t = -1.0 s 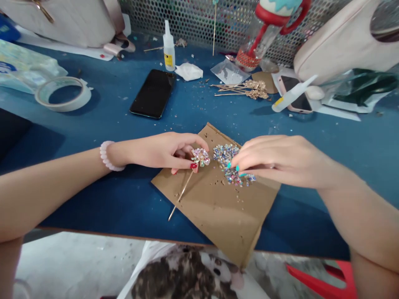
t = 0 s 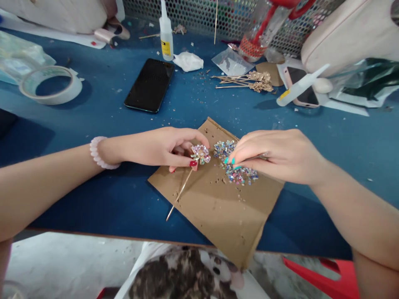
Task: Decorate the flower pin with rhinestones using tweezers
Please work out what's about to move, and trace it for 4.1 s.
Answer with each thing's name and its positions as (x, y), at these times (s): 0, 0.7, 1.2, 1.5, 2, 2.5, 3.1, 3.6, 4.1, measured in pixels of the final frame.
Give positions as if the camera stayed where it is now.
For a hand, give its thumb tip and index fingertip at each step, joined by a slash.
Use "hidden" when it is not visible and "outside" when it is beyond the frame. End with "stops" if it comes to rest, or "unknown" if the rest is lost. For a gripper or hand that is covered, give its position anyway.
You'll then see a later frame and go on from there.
metal tweezers: (249, 159) (246, 163) (245, 163) (245, 163) (245, 160) (247, 158) (235, 162) (235, 164) (235, 170)
right hand: (237, 162)/(233, 166) (236, 165)/(231, 170) (235, 164)/(230, 169) (234, 163)/(231, 168) (233, 162)/(231, 166) (234, 159)/(233, 165) (218, 161)/(215, 164) (218, 163)/(212, 166) (224, 170)/(220, 175)

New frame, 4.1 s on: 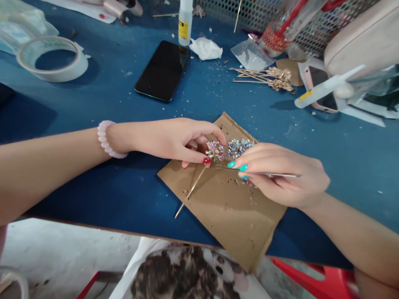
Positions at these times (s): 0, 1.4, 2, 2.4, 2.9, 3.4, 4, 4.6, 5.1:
metal tweezers: (257, 172) (255, 159) (253, 160) (253, 160) (254, 160) (269, 156) (265, 163) (262, 169) (262, 170)
right hand: (241, 170)/(239, 175) (240, 161)/(238, 163) (239, 162)/(238, 164) (238, 162)/(237, 164) (239, 162)/(238, 164) (246, 157)/(245, 157) (245, 164)/(245, 168) (247, 170)/(245, 177) (246, 171)/(244, 180)

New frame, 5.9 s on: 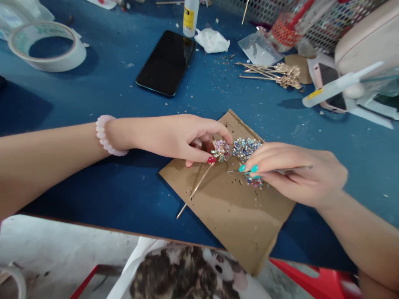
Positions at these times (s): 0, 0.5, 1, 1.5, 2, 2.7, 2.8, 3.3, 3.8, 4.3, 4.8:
metal tweezers: (271, 170) (271, 170) (269, 168) (269, 168) (269, 169) (268, 172) (268, 171) (277, 170) (286, 159) (271, 159) (279, 162)
right hand: (253, 171)/(251, 178) (253, 172)/(253, 178) (251, 172)/(251, 175) (251, 171)/(250, 175) (250, 172)/(250, 176) (251, 173)/(247, 180) (250, 173)/(248, 180) (255, 170)/(254, 177) (252, 156)/(249, 165) (245, 156)/(242, 164) (248, 157)/(246, 164)

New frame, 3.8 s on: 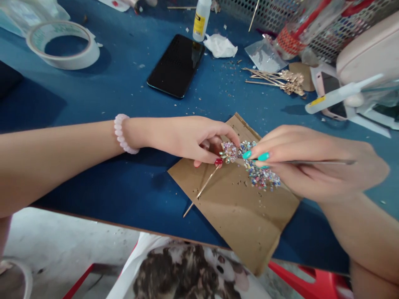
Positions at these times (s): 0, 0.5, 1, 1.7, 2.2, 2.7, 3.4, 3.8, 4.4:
metal tweezers: (294, 162) (279, 162) (287, 165) (281, 165) (280, 166) (283, 163) (281, 163) (279, 161) (307, 152)
right hand: (260, 158)/(259, 167) (252, 158)/(251, 165) (256, 159)/(255, 166) (253, 161)/(250, 166) (252, 161)/(250, 166) (254, 158)/(252, 166) (252, 158)/(250, 168) (254, 157)/(252, 167) (269, 151)/(278, 154)

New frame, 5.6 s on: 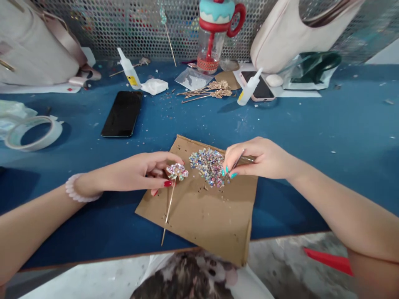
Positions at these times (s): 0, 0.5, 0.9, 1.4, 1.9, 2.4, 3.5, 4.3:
metal tweezers: (240, 161) (234, 160) (226, 172) (226, 174) (228, 171) (230, 163) (236, 159) (243, 156)
right hand: (229, 175)/(228, 173) (224, 169)/(225, 168) (222, 178)/(222, 177) (221, 181)/(222, 180) (224, 178)/(224, 178) (224, 172)/(225, 171) (231, 169)/(231, 166) (237, 164)/(238, 164)

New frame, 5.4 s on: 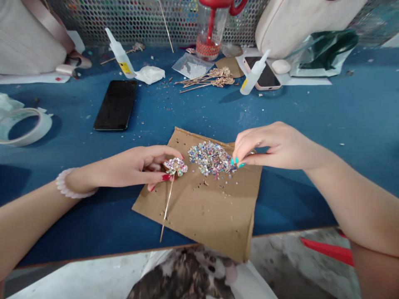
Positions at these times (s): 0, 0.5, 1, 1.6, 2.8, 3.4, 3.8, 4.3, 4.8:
metal tweezers: (246, 155) (245, 157) (248, 160) (232, 186) (224, 193) stops
right hand: (238, 162)/(239, 164) (238, 165)/(239, 166) (238, 170)/(239, 169) (222, 191)/(223, 196) (218, 197)/(216, 202) (217, 199)/(216, 204) (217, 200)/(216, 205) stops

